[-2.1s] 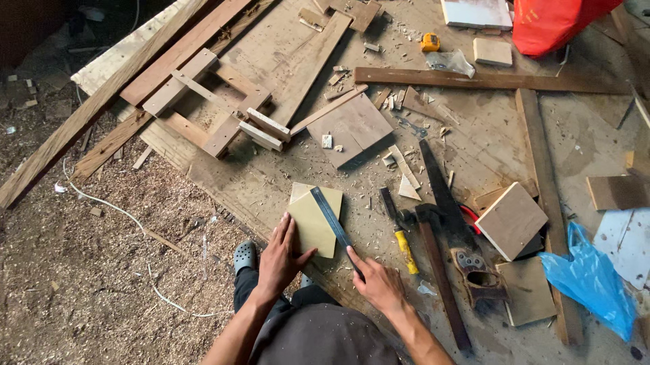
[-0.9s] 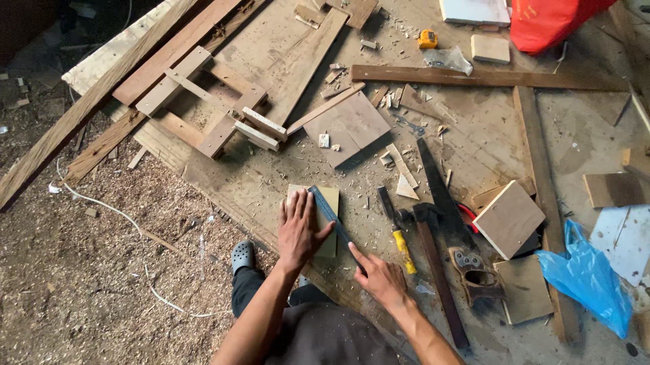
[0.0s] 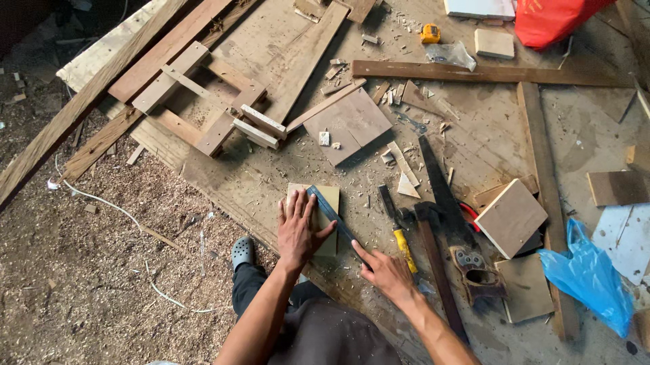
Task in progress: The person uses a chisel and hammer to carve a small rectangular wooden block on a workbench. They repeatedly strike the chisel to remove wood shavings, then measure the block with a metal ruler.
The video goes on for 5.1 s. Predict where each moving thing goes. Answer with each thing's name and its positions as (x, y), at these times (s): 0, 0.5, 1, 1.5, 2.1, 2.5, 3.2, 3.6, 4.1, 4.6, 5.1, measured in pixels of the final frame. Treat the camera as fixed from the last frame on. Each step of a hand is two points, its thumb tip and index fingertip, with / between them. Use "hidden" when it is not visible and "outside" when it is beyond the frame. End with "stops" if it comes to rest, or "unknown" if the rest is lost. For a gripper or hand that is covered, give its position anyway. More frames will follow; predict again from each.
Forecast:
metal ruler: (338, 225) (344, 227) (344, 224) (347, 222) (348, 222) (348, 224) (346, 222) (349, 223) (345, 219) (334, 213) (323, 224)
left hand: (335, 223)/(310, 193) (319, 218)/(315, 190) (293, 194)/(319, 175) (292, 193)/(317, 193) (299, 190)/(304, 192) (299, 190)/(321, 189) (331, 209)/(319, 196) (342, 221)/(325, 216) (340, 241)/(306, 205) (325, 251)/(283, 218) (325, 251)/(288, 217)
right hand: (362, 268)/(354, 240) (361, 267)/(354, 238) (371, 254)/(356, 235) (371, 252)/(360, 235) (369, 252)/(360, 233) (369, 253)/(359, 233) (370, 258)/(360, 234) (371, 258)/(360, 232) (376, 250)/(362, 230) (378, 238)/(349, 223) (373, 246)/(341, 231)

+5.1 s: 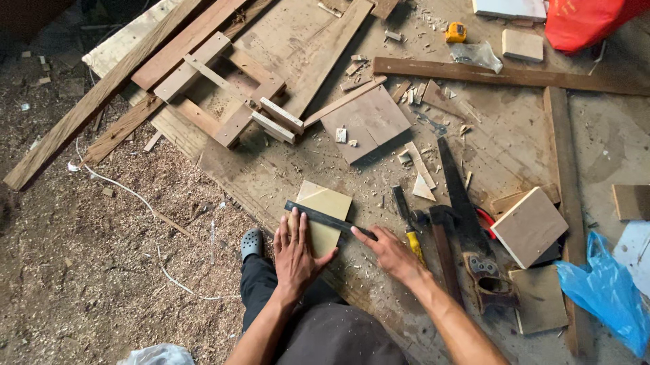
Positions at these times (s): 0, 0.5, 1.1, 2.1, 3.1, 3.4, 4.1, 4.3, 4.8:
right hand: (384, 248)/(353, 231) (380, 244)/(352, 229) (380, 245)/(352, 229) (380, 244)/(352, 228) (379, 197)/(383, 199) (357, 206)/(358, 207) (349, 218)/(347, 214) (357, 219)/(355, 219) (353, 242)/(355, 241)

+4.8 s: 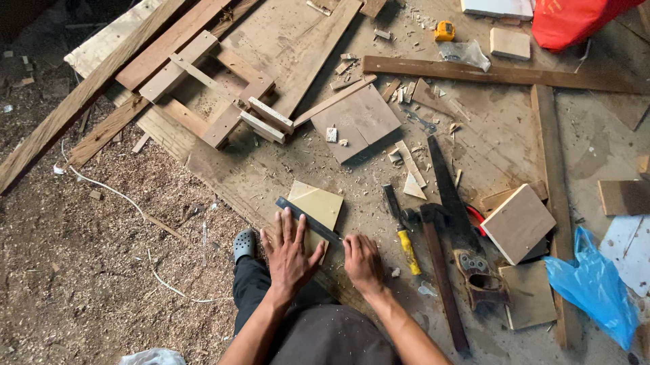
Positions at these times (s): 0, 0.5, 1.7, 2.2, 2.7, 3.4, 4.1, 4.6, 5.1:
metal ruler: (321, 229) (328, 222) (330, 222) (330, 222) (331, 219) (333, 218) (335, 223) stops
left hand: (324, 243)/(301, 214) (333, 233)/(312, 194) (334, 234)/(315, 191) stops
right hand: (346, 241)/(348, 240) (344, 248)/(348, 246) (343, 251)/(346, 249) (347, 246)/(350, 244) (350, 240)/(352, 239) (355, 236)/(358, 233) (357, 220)/(359, 215) (326, 187)/(327, 182) (325, 190)/(325, 185)

